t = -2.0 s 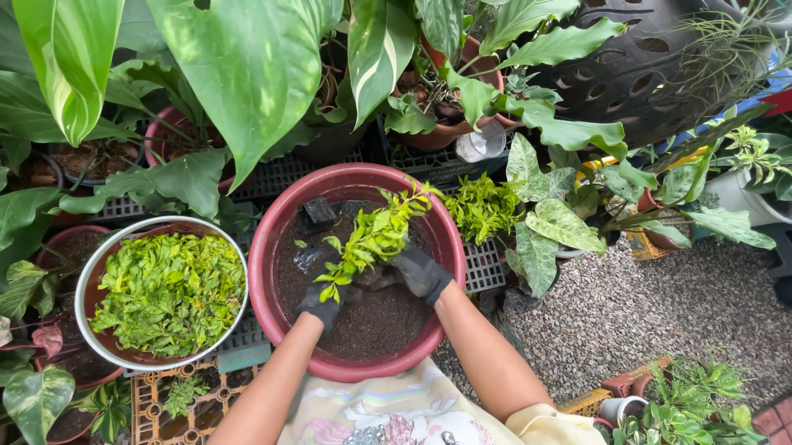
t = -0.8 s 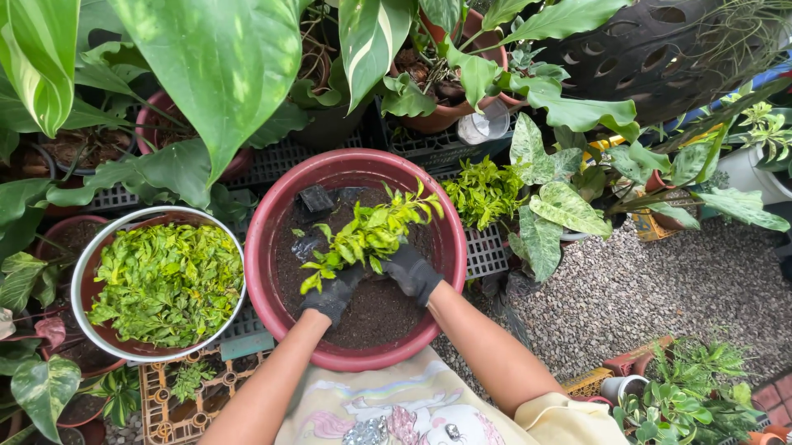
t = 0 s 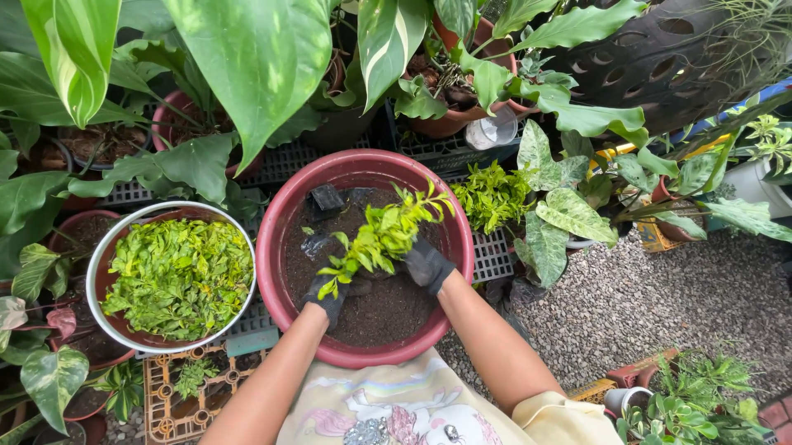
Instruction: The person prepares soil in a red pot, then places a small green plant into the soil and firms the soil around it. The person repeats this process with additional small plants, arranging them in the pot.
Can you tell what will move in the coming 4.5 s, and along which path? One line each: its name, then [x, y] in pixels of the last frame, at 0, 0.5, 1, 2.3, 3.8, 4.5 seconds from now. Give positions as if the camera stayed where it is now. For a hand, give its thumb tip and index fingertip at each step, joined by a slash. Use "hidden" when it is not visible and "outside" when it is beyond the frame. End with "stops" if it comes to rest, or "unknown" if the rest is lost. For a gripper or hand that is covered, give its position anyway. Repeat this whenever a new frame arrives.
small leafy green plant in a black nursery bag: [380, 241] [396, 288] [397, 285] [371, 235] [365, 224] [365, 230]
left hand: [353, 259]/[351, 245] [368, 279]/[359, 255] [366, 269]/[359, 253] [352, 257]/[347, 247] [354, 251]/[344, 237] [343, 255]/[345, 254]
right hand: [385, 240]/[376, 223] [397, 247]/[376, 249] [389, 243]/[368, 239] [381, 244]/[377, 225] [359, 268]/[366, 231] [382, 247]/[373, 235]

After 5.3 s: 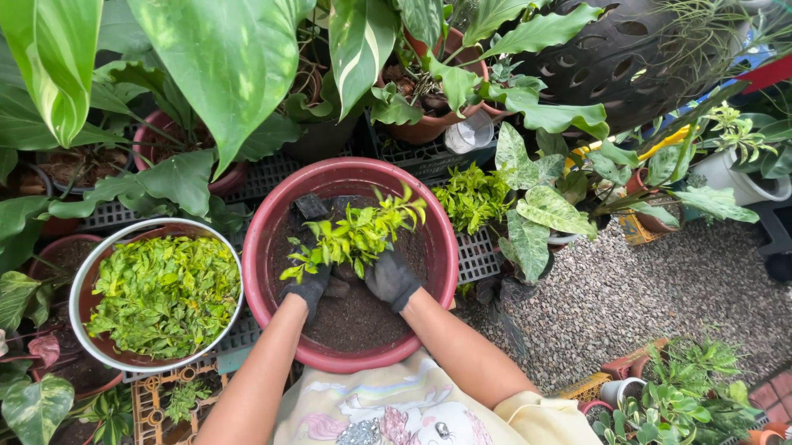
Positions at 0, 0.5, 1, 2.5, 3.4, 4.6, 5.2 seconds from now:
small leafy green plant in a black nursery bag: [356, 239] [360, 256] [355, 252] [376, 212] [383, 197] [365, 226] [361, 238]
left hand: [330, 248]/[328, 240] [327, 250]/[330, 241] [326, 248]/[334, 239] [327, 228]/[355, 228] [364, 281]/[342, 227] [370, 275]/[357, 240] [364, 283]/[340, 246]
right hand: [365, 245]/[355, 233] [364, 241]/[345, 235] [364, 237]/[346, 233] [362, 275]/[366, 225] [373, 261]/[385, 211] [364, 286]/[348, 280] [362, 271]/[346, 256]

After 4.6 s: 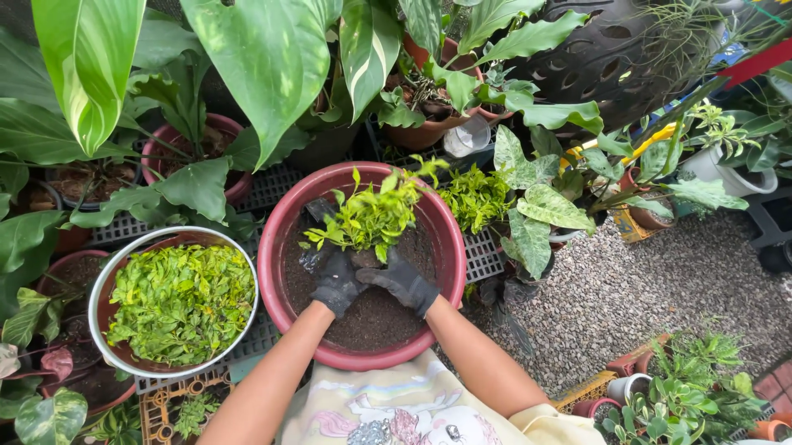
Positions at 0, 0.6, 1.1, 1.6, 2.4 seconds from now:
small leafy green plant in a black nursery bag: [370, 225] [367, 237] [360, 239] [361, 242] [338, 239]
left hand: [377, 273]/[362, 240] [371, 281]/[346, 246] [354, 260]/[349, 245] [360, 263]/[350, 240] [338, 268]/[339, 269]
right hand: [372, 283]/[356, 277] [371, 267]/[353, 254] [364, 261]/[347, 263] [366, 258]/[350, 251] [361, 255]/[340, 253]

